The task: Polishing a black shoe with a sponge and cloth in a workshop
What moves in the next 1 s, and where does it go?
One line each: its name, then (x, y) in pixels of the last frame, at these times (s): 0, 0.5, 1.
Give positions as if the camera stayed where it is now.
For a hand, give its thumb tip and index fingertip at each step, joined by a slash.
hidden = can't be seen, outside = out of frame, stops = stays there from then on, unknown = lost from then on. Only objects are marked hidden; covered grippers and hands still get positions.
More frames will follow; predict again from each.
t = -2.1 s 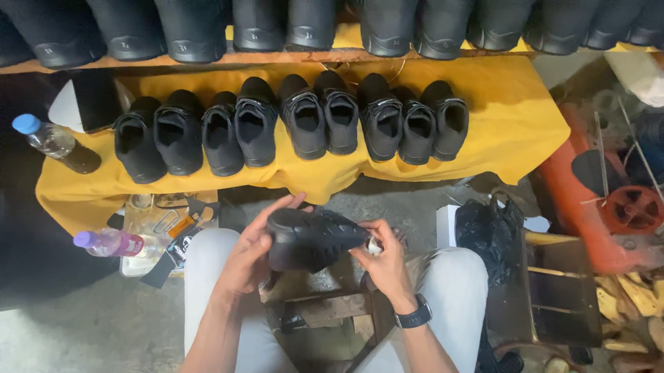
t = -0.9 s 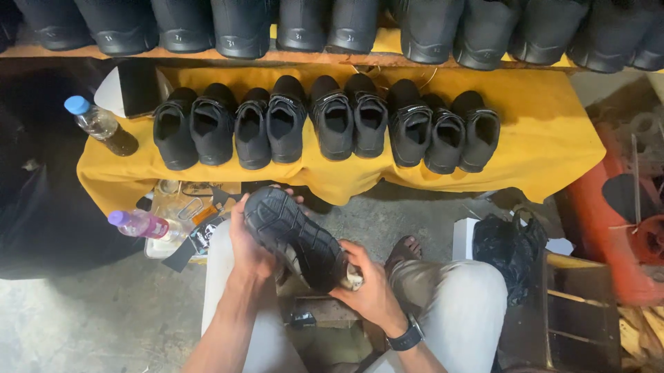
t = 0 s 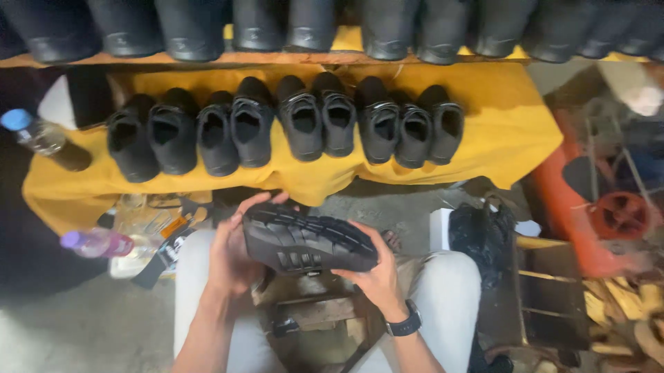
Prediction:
black strap shoe: (308, 241) (329, 233) (381, 215)
small off-white sponge: (357, 262) (378, 250) hidden
left hand: (241, 218)/(269, 197) (313, 268)/(302, 236) (334, 272)/(345, 250)
right hand: (330, 268)/(350, 224) (375, 238)/(383, 212) (378, 256)/(390, 253)

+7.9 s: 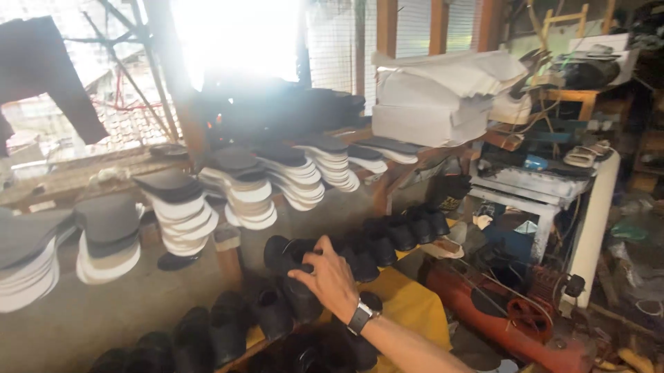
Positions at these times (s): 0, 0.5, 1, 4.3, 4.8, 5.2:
black strap shoe: (290, 256) (311, 264) outside outside outside outside
right hand: (291, 275)/(305, 268) (315, 288)/(335, 285) outside outside outside outside

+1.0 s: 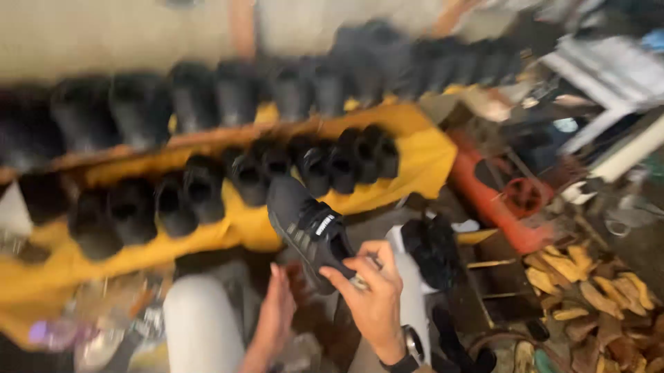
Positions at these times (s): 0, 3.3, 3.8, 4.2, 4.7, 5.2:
black strap shoe: (309, 230) (338, 315) (317, 351) (316, 332) (283, 336) (266, 335)
small off-white sponge: (362, 276) hidden hidden hidden outside (317, 365)
right hand: (321, 271)/(341, 266) (363, 341)/(367, 355) outside (337, 363)/outside outside (293, 371)/(296, 350)

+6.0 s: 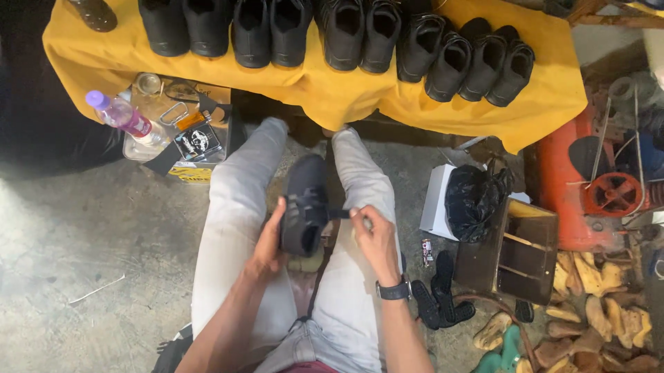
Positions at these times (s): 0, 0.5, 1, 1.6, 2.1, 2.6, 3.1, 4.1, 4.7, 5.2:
black strap shoe: (305, 205) (309, 202) (302, 206) (304, 193) (318, 200) (319, 198) (303, 193) (313, 197) (310, 195) (321, 198)
small off-white sponge: (347, 233) (350, 227) (361, 232) (341, 236) hidden hidden hidden hidden hidden hidden
left hand: (285, 195)/(306, 200) (298, 202)/(301, 200) (288, 200)/(305, 204) (305, 173)/(295, 201) (331, 227)/(308, 186) (304, 230)/(292, 188) (281, 217)/(284, 186) (287, 214)/(298, 186) (298, 214)/(295, 190) (308, 214)/(309, 214)
right hand: (353, 215)/(354, 223) (319, 223)/(345, 223) (357, 208)/(354, 225) (324, 229)/(329, 237) (329, 227)/(337, 241) (322, 223)/(329, 237) (320, 221)/(323, 228) (325, 211)/(325, 230) (317, 220)/(318, 229) (323, 221)/(322, 232)

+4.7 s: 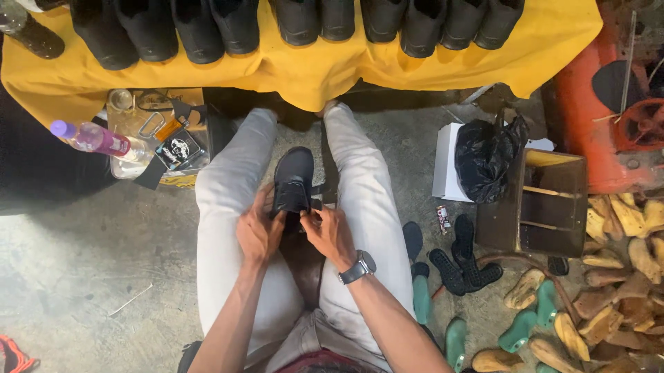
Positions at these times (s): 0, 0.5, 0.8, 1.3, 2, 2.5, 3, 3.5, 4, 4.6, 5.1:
black strap shoe: (293, 185) (304, 187) (298, 186) (295, 189) (312, 188) (301, 196) (255, 190) (293, 198) (281, 197) (254, 196) (255, 197)
small off-white sponge: hidden hidden hidden (313, 219) (325, 218) (308, 240) (289, 245) (278, 249) (270, 259) (270, 260) (271, 271)
left hand: (284, 207)/(277, 183) (292, 205)/(293, 206) (297, 211)/(302, 212) (294, 207)/(296, 209) (295, 233)/(305, 220) (227, 220)/(274, 213) (186, 235)/(233, 231) (218, 214)/(267, 230) (213, 240)/(262, 237) (160, 226)/(237, 211) (156, 230)/(240, 197)
right hand: (303, 210)/(307, 219) (311, 209)/(313, 220) (312, 210)/(312, 220) (299, 220)/(304, 209) (309, 212)/(316, 217) (288, 235)/(295, 236) (269, 234)/(276, 238) (263, 232)/(274, 247) (254, 243)/(269, 262) (258, 248)/(269, 266) (264, 255)/(275, 273)

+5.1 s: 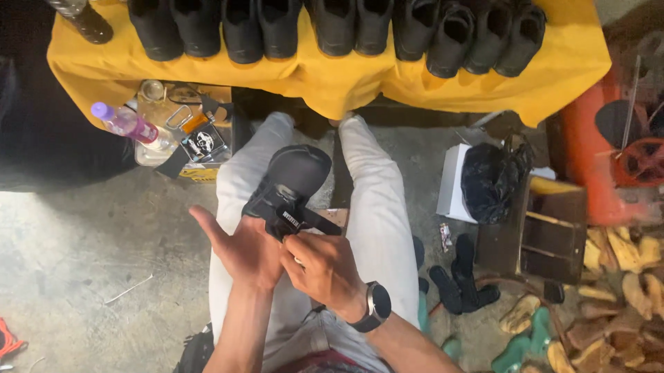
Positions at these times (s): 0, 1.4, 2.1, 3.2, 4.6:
black strap shoe: (288, 189) (272, 203) (297, 249) (242, 256) (242, 252)
small off-white sponge: (298, 260) (333, 274) (355, 236) (288, 235) (286, 229)
left hand: (193, 212)/(276, 187) (270, 238)/(269, 212) (285, 212)/(265, 241) (282, 214)/(258, 233) (276, 201)/(264, 224)
right hand: (292, 244)/(302, 262) (331, 246)/(321, 246) (357, 246)/(363, 224) (294, 244)/(287, 233) (282, 231)/(282, 213)

